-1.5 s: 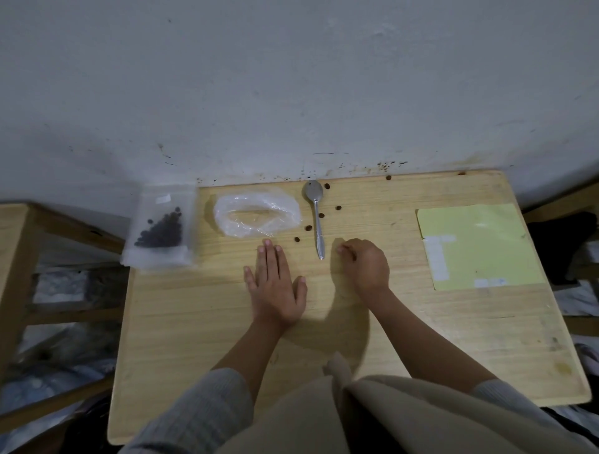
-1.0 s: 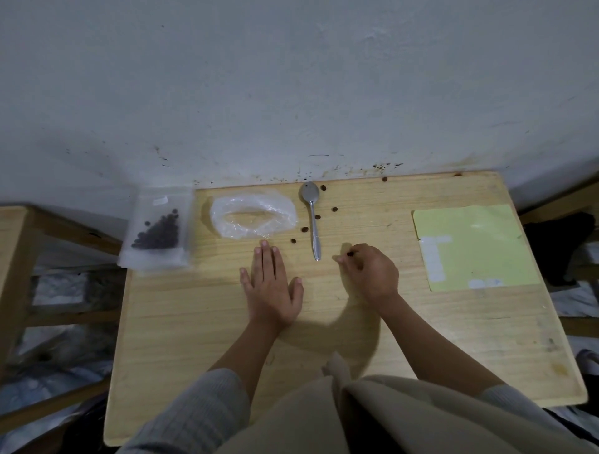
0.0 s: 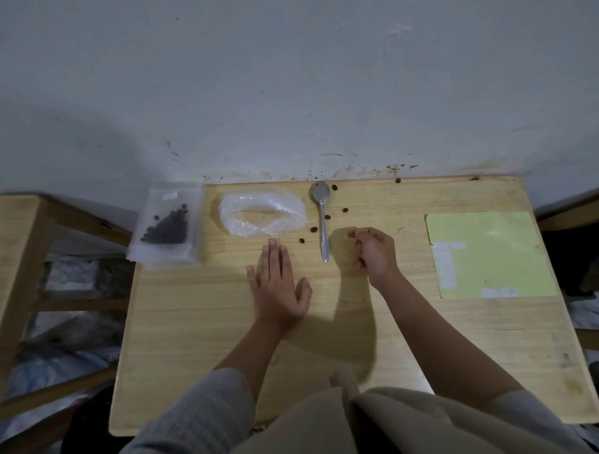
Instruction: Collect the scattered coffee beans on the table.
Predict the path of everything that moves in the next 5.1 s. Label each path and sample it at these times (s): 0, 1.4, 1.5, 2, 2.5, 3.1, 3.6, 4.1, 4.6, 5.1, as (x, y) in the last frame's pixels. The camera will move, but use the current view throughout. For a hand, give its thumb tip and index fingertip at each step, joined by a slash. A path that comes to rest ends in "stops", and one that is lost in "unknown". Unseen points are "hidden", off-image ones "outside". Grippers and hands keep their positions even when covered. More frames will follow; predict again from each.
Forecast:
coffee bean: (344, 210) (358, 229) (355, 229) hidden hidden hidden hidden hidden hidden hidden
right hand: (358, 233)/(347, 236) (341, 220)/(356, 239) (339, 220)/(352, 241) (329, 217)/(325, 218) (351, 235)/(343, 242) (315, 227)/(313, 216) (324, 233)/(327, 236) (317, 231)/(324, 253) (302, 240)/(300, 239) (349, 236)/(350, 250)

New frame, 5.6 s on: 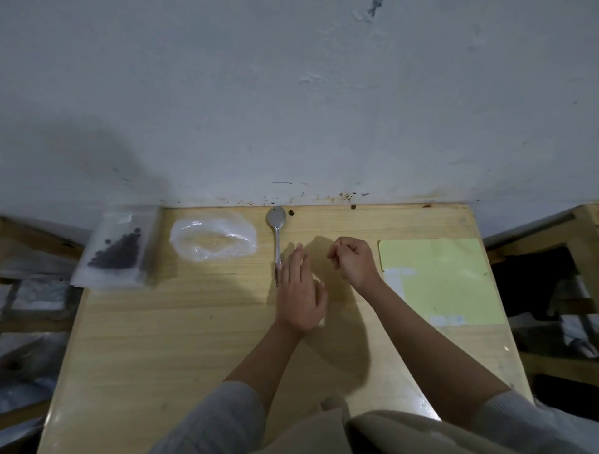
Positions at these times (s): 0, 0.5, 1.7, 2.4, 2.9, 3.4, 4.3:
coffee bean: (353, 207) (353, 207) (353, 207) hidden hidden (354, 205) (331, 205)
right hand: (339, 251)/(330, 260) (300, 216)/(299, 209) (351, 226)/(353, 240) (357, 201)/(352, 207) (361, 204)/(352, 209) (367, 198)/(352, 204) (356, 204)/(354, 210)

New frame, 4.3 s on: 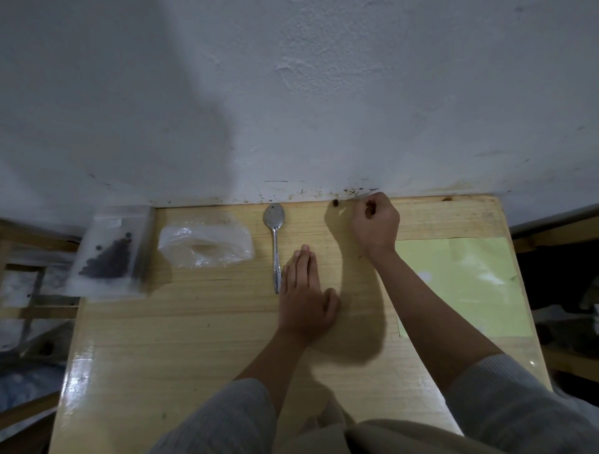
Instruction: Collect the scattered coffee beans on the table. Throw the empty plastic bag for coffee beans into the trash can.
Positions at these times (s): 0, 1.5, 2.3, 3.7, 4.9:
empty clear plastic bag: (206, 243) (206, 243) (206, 243) (232, 261) outside
left hand: (331, 290)/(310, 256) (332, 290)/(311, 258) (331, 292)/(310, 258) (195, 280)/(190, 258) outside
right hand: (364, 201)/(361, 208) (341, 200)/(344, 222) (337, 211)/(340, 221) (311, 338)/(296, 338) outside

